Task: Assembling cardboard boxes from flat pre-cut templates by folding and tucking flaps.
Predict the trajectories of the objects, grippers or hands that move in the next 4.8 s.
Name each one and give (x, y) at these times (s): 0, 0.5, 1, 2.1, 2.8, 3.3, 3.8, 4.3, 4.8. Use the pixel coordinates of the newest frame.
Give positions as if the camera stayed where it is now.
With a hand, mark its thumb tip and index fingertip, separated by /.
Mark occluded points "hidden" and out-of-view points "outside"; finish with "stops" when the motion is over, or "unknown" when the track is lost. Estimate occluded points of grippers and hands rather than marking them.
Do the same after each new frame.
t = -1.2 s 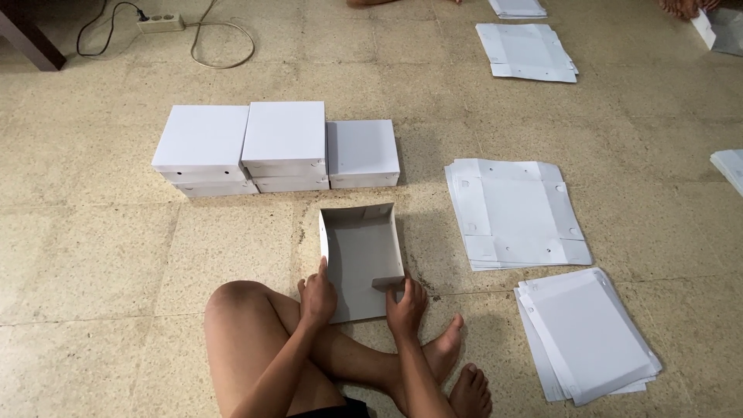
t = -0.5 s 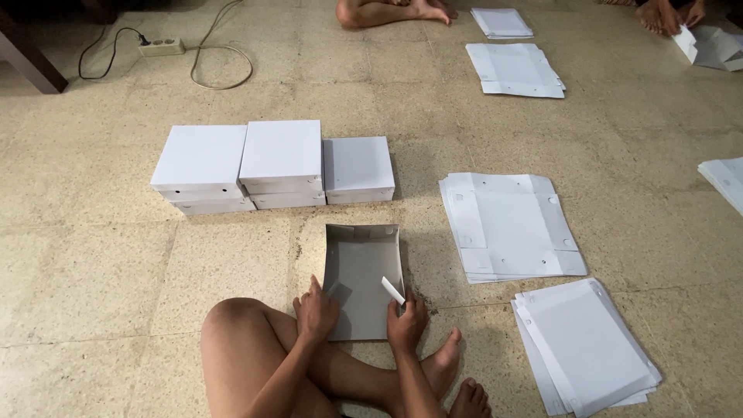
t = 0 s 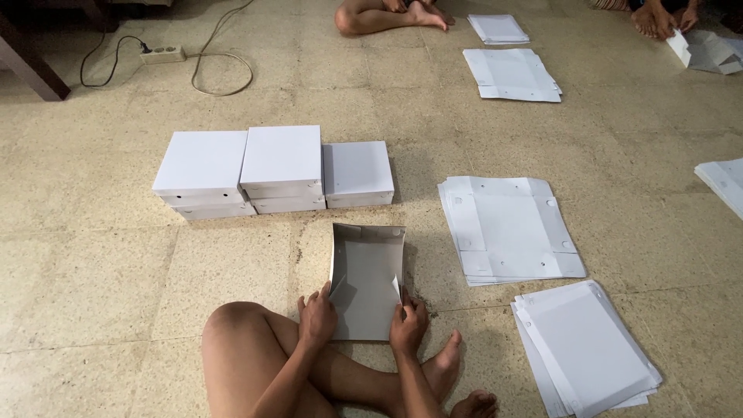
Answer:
left hand: (324, 307)/(327, 282) (329, 302)/(327, 282) (325, 303)/(324, 303) (328, 304)/(326, 304) (330, 305)/(326, 305) (327, 277)/(299, 243) (331, 310)/(329, 275) (343, 305)/(320, 281) (353, 325)/(326, 283)
right hand: (402, 302)/(403, 300) (401, 301)/(402, 298) (399, 304)/(401, 302) (399, 303)/(401, 304) (399, 303)/(401, 307) (443, 258)/(468, 240) (429, 342)/(434, 350) (394, 309)/(410, 309) (403, 306)/(409, 316)

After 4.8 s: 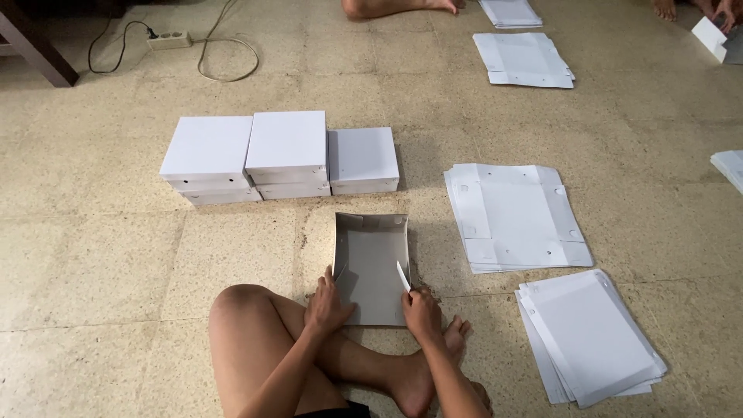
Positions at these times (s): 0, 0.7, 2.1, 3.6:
partly folded white cardboard box with gray interior: (371, 268) (367, 253) (368, 260) (374, 244)
left hand: (355, 309)/(328, 268) (344, 293)/(324, 263) (337, 294)/(337, 283) (364, 309)/(375, 281)
right hand: (404, 292)/(410, 303) (394, 295)/(410, 278) (393, 288)/(400, 288) (389, 292)/(396, 282)

